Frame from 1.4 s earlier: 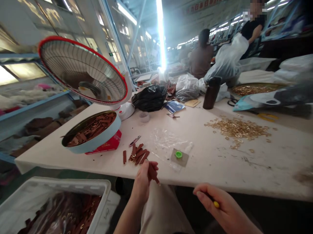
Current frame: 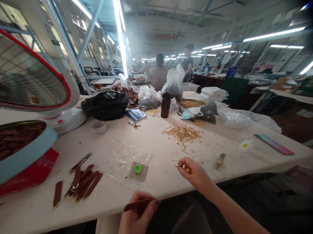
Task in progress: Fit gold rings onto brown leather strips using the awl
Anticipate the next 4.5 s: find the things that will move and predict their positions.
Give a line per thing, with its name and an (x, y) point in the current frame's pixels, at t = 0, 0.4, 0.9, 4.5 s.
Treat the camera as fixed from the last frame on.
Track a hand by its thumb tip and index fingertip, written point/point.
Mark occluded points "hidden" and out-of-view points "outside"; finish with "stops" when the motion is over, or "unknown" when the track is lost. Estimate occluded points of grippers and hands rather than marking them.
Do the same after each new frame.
yellow-handled awl: (187, 170) (182, 211) (179, 215) (189, 225)
brown leather strip: (139, 205) (142, 198) (147, 198) (176, 203)
small gold ring: (177, 166) (166, 200) (166, 213) hidden
left hand: (157, 200)/(154, 203) (159, 194)/(155, 195) (164, 208)/(161, 212) (171, 229)/(169, 233)
right hand: (180, 167)/(179, 169) (173, 202)/(171, 208) (168, 214)/(174, 221) (170, 225)/(163, 214)

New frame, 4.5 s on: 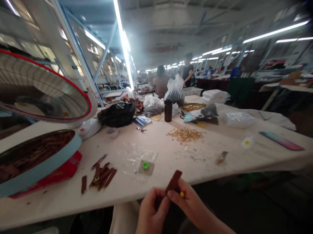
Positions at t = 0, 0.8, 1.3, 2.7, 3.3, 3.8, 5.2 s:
yellow-handled awl: (182, 194) (173, 178) (154, 156) (157, 157) (170, 160) (175, 184) (165, 187)
brown leather strip: (174, 182) (158, 174) (135, 171) (141, 166) (146, 168) (163, 176) (159, 182)
small gold ring: hidden (153, 186) hidden (138, 177) (143, 179) (155, 187) (148, 192)
left hand: (169, 199)/(169, 204) (154, 185)/(153, 190) (131, 180)/(131, 187) (138, 176)/(139, 182) (143, 177)/(144, 185) (158, 187)/(156, 193) (149, 197)/(150, 196)
right hand: (167, 192)/(164, 189) (167, 168)/(166, 178) (150, 150)/(149, 157) (162, 145)/(156, 155) (176, 149)/(168, 158) (162, 179)/(166, 191) (152, 185)/(154, 188)

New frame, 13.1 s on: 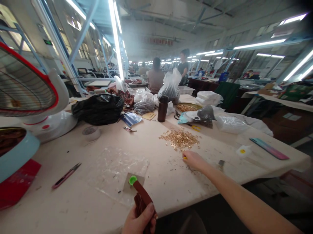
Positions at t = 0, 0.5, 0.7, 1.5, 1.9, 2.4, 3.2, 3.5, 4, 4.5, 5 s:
yellow-handled awl: (185, 159) (187, 159) (186, 167) (174, 215) (180, 231) outside outside outside outside outside (168, 232)
bunch of plain brown leather strips: (142, 200) (137, 229) (140, 233) outside (140, 233) outside outside outside outside outside (145, 228)
small gold ring: hidden hidden hidden (158, 208) (161, 223) outside (160, 232) outside hidden hidden hidden
left hand: (154, 203)/(152, 211) (154, 233)/outside unknown
right hand: (183, 159)/(184, 157) (184, 160)/(184, 158) (182, 165)/(182, 166) (162, 213)/(159, 212) (164, 224)/(158, 224) outside (164, 231)/(154, 216) outside outside outside (150, 226)/(145, 225)

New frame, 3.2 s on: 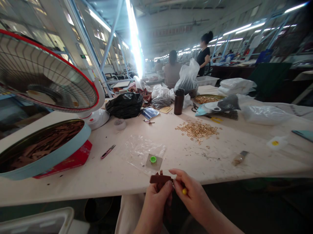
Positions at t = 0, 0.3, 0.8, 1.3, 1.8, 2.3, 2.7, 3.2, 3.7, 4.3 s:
yellow-handled awl: (184, 191) (192, 202) (190, 200) (185, 190) (178, 181) (180, 164) (165, 150) (164, 149) (176, 151) (193, 163)
bunch of plain brown leather strips: (161, 183) (161, 188) (169, 198) (166, 186) (162, 179) (153, 176) (142, 169) (140, 167) (146, 167) (149, 175)
small gold ring: (173, 183) (173, 193) hidden hidden hidden hidden hidden hidden (151, 166) (155, 175)
left hand: (171, 180)/(169, 189) (173, 187)/(170, 193) (176, 203)/(176, 204) (174, 188)/(171, 190) (168, 180)/(166, 184) (157, 175)/(157, 177) (146, 167)/(144, 170) (145, 164)/(145, 167) (152, 165)/(152, 168) (157, 174)/(156, 175)
right hand: (176, 182)/(169, 174) (177, 194)/(173, 196) (178, 196)/(176, 196) (170, 186)/(170, 189) (166, 176)/(162, 177) (178, 153)/(174, 162) (162, 142)/(160, 149) (161, 142)/(159, 149) (180, 139)/(174, 148) (200, 148)/(189, 157)

